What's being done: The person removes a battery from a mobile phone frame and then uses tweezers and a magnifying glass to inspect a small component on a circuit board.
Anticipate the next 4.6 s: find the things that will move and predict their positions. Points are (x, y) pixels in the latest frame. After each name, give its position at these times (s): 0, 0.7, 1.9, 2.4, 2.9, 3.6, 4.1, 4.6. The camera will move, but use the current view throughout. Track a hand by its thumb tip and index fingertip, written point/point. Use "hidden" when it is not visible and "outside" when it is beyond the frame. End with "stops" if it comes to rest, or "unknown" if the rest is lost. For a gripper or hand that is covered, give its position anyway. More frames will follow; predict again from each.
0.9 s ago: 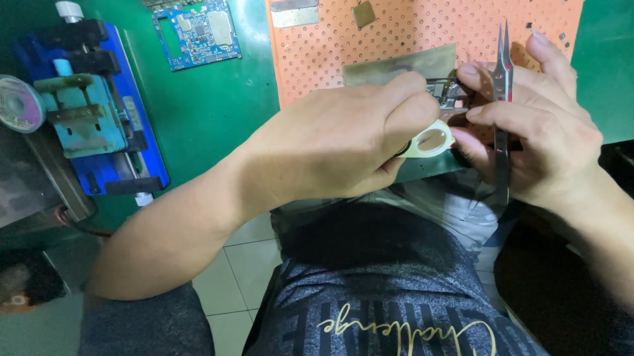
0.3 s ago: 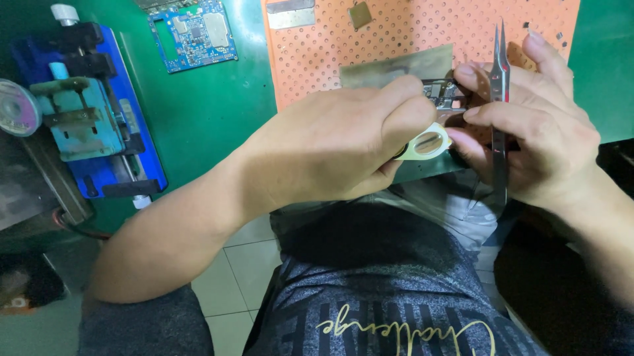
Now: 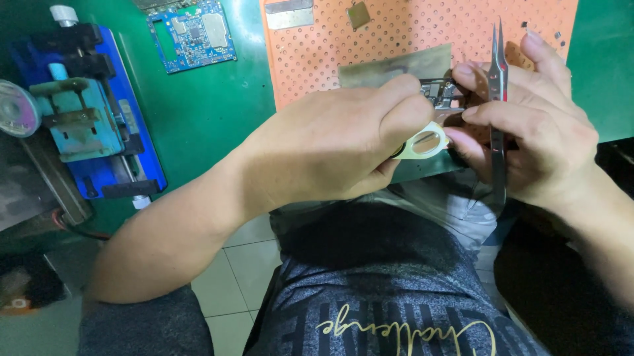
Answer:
white folding magnifying loupe: (417, 143) (416, 144) (414, 140) (407, 141) (406, 141) (412, 144) (412, 141) (383, 155)
pointed metal tweezers: (497, 114) (496, 113) (492, 114) (490, 127) (488, 126) (491, 124) (490, 120) (480, 119)
left hand: (389, 142)/(396, 132) (388, 141)/(397, 132) (385, 151)/(398, 130) (392, 162)/(402, 130) (391, 161)/(400, 130) (390, 166)/(401, 135) (387, 156)/(402, 133) (364, 179)/(378, 138)
right hand: (445, 132)/(473, 113) (444, 133)/(470, 112) (443, 132)/(459, 112) (441, 139)/(460, 114) (438, 138)/(457, 112) (437, 139)/(460, 117) (440, 132)/(464, 112) (437, 131)/(451, 107)

